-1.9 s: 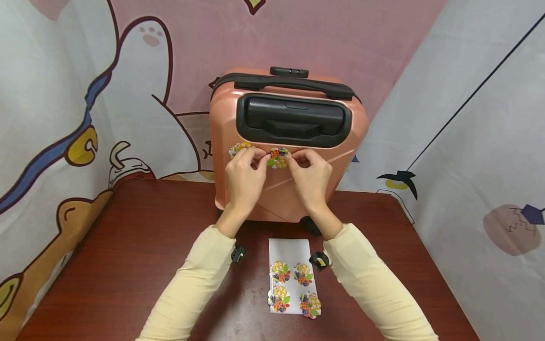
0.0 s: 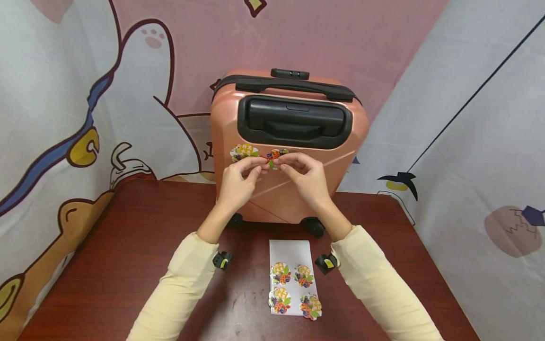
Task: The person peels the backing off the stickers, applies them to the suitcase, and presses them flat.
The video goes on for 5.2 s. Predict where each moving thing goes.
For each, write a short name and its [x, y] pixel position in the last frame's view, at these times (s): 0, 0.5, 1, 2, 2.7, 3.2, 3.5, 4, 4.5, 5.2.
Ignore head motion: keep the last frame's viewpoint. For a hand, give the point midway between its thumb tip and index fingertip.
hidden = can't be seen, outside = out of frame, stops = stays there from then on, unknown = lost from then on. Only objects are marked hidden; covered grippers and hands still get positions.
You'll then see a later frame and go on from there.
left hand: [271, 164] [272, 164] [274, 166] [277, 172] [275, 186] [276, 210] [275, 228] [273, 248] [273, 257] [276, 263]
right hand: [285, 162] [286, 164] [291, 159] [299, 164] [302, 179] [303, 208] [305, 225] [317, 249] [323, 258] [321, 259]

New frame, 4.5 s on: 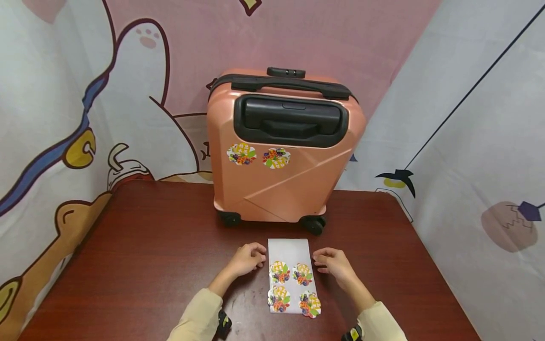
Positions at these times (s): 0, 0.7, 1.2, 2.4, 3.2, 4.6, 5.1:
right hand: [321, 256] [320, 258] [320, 259] [317, 261] [317, 258] [299, 254] [294, 258]

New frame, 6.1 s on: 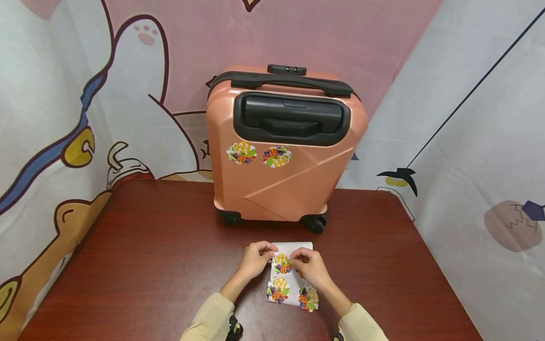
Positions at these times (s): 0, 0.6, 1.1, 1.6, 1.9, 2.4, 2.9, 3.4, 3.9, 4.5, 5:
colorful fruit sticker: [283, 263] [285, 264] [286, 261] [285, 251] [284, 248] [278, 237] [268, 222] [257, 210] [248, 198] [241, 189] [238, 183]
left hand: [281, 253] [279, 254] [278, 253] [281, 249] [281, 248] [274, 237] [263, 221] [252, 208] [243, 196] [236, 185] [232, 179]
right hand: [296, 262] [299, 262] [301, 259] [301, 251] [298, 247] [293, 236] [283, 222] [272, 208] [262, 196] [257, 186] [254, 181]

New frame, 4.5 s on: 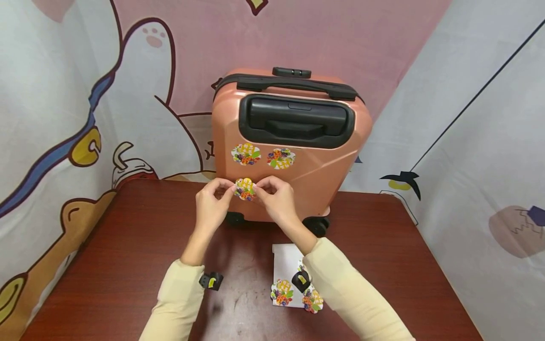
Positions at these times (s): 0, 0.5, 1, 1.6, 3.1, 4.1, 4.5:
colorful fruit sticker: [245, 189] [242, 183] [242, 178] stops
left hand: [240, 186] [236, 180] stops
right hand: [261, 188] [258, 182] [258, 178] [258, 176] [253, 180] [249, 187] [246, 177]

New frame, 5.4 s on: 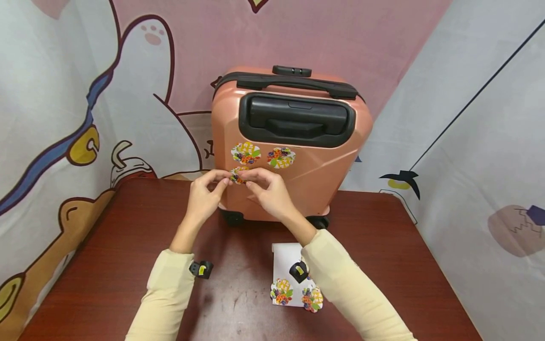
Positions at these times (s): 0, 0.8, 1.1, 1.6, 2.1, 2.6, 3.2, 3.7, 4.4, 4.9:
left hand: [235, 178] [236, 179] [236, 178] [237, 179] [238, 180] [238, 183] [249, 199] [259, 225] [269, 246] [279, 254]
right hand: [249, 181] [255, 181] [257, 183] [260, 180] [265, 179] [270, 184] [277, 202] [294, 222] [321, 249] [321, 258]

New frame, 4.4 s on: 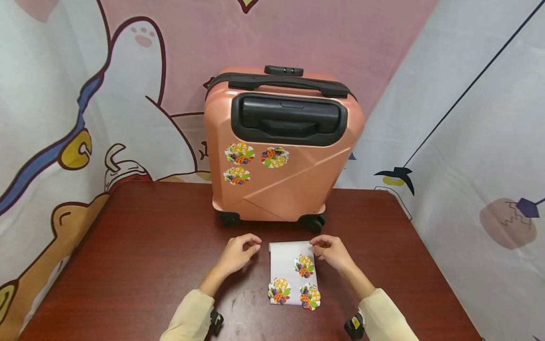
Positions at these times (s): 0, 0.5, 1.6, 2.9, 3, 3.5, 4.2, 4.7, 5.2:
colorful fruit sticker: [304, 266] [304, 266] [306, 267] [305, 269] [305, 269] [303, 269] [309, 265] [306, 258] [291, 251]
left hand: [266, 245] [275, 253] [281, 256] [282, 256] [281, 256] [280, 256] [281, 257] [279, 250] [286, 251]
right hand: [317, 247] [317, 256] [314, 260] [317, 264] [317, 264] [318, 265] [324, 264] [322, 255] [307, 248]

